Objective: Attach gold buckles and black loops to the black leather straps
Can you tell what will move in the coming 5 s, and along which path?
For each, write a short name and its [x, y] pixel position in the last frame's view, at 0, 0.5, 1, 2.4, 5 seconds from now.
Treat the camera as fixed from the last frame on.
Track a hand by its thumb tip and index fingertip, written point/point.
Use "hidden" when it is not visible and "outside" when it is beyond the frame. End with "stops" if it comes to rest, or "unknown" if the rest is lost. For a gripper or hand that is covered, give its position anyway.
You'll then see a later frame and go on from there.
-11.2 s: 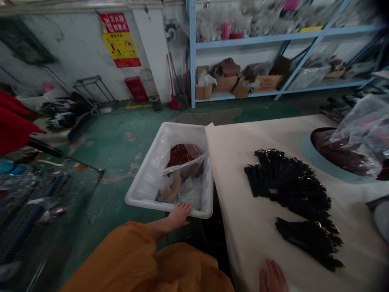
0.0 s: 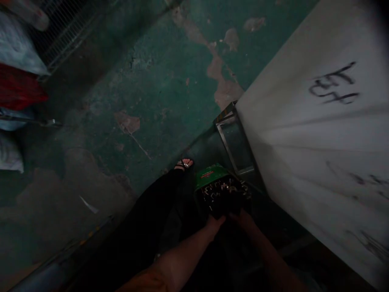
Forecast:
left hand: [229, 214]/[220, 204] [214, 197]/[211, 196] unknown

